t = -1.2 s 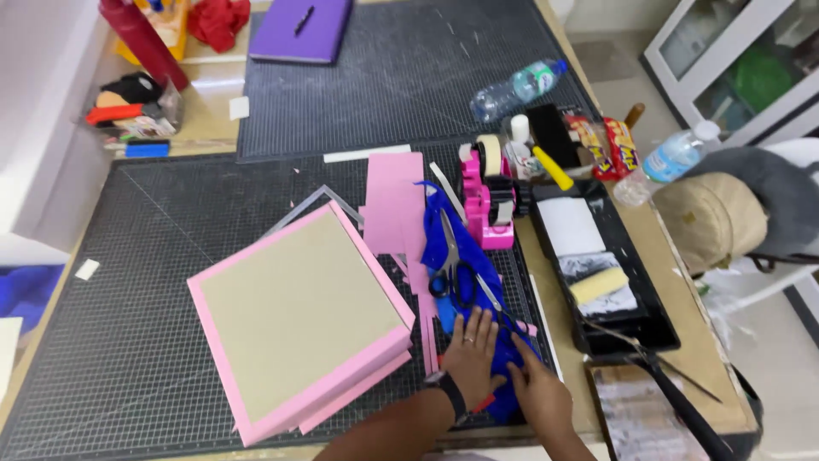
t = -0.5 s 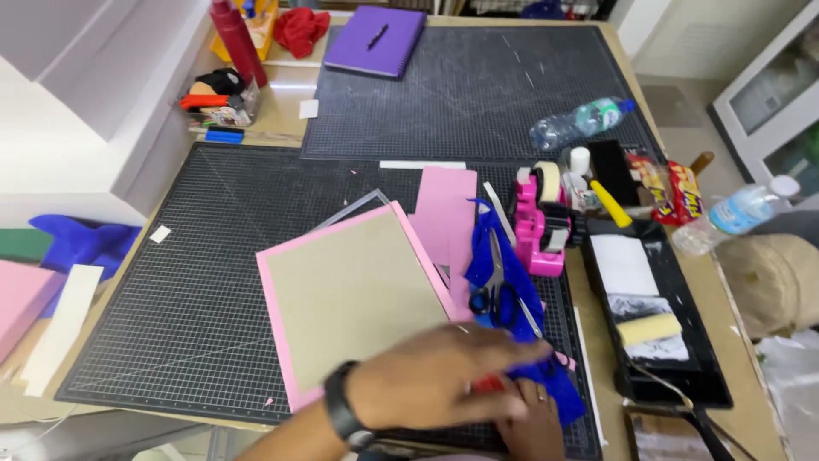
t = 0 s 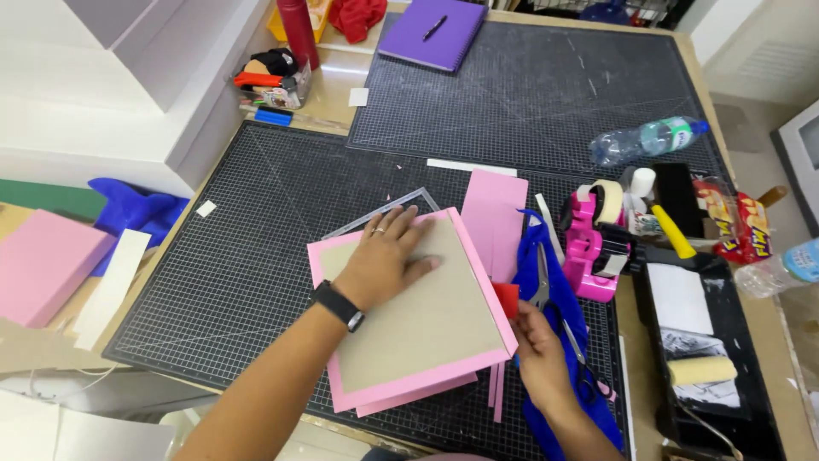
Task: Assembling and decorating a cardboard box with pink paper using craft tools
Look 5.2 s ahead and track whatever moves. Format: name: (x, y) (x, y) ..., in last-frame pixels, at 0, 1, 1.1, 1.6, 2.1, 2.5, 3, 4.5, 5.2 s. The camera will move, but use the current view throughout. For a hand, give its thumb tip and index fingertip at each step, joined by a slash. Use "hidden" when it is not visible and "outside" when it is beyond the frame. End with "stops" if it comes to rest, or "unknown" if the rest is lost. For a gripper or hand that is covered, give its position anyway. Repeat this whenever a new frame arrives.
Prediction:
pink-edged cardboard box panels: (412, 307) (411, 311) (412, 313) (408, 312) (411, 329) (424, 335) (404, 325) (403, 318) (409, 311)
red plastic scraper: (507, 300) (447, 225) (450, 252) hidden (454, 278) (499, 340) (398, 199) (323, 168) (310, 148)
left hand: (437, 263)/(430, 219) (435, 262)/(427, 224) (437, 262)/(427, 225) (399, 262)/(392, 209) (375, 299)/(356, 215) (456, 317)/(498, 275) (459, 316)/(478, 283) (434, 294)/(463, 213) (414, 298)/(421, 253)
right hand: (505, 326)/(504, 301) (465, 239)/(467, 225) (474, 266)/(473, 251) (526, 386)/(529, 366) (581, 380)/(564, 347) (571, 405)/(570, 381) (511, 310)/(497, 292) (491, 333)/(479, 288) (475, 267)/(459, 231)

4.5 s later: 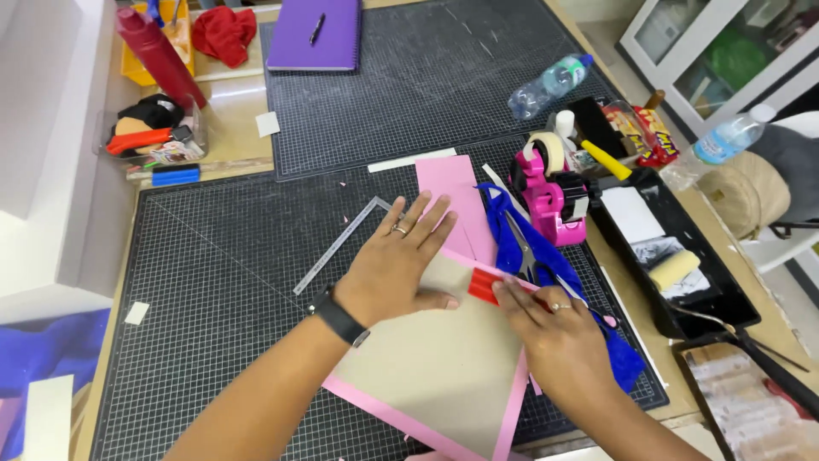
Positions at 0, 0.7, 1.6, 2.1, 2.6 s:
pink-edged cardboard box panels: (433, 343) (432, 333) (422, 324) (420, 323) (415, 327)
red plastic scraper: (486, 286) (445, 240) (391, 229) (384, 214) (477, 243)
left hand: (458, 308)/(456, 215) (440, 320)/(428, 271) (441, 346)/(435, 301) (439, 346)/(433, 302) (434, 354)/(427, 326)
right hand: (529, 323)/(501, 285) (488, 264)/(459, 235) (441, 264)/(403, 225) (427, 232)/(398, 210) (507, 258)/(481, 233)

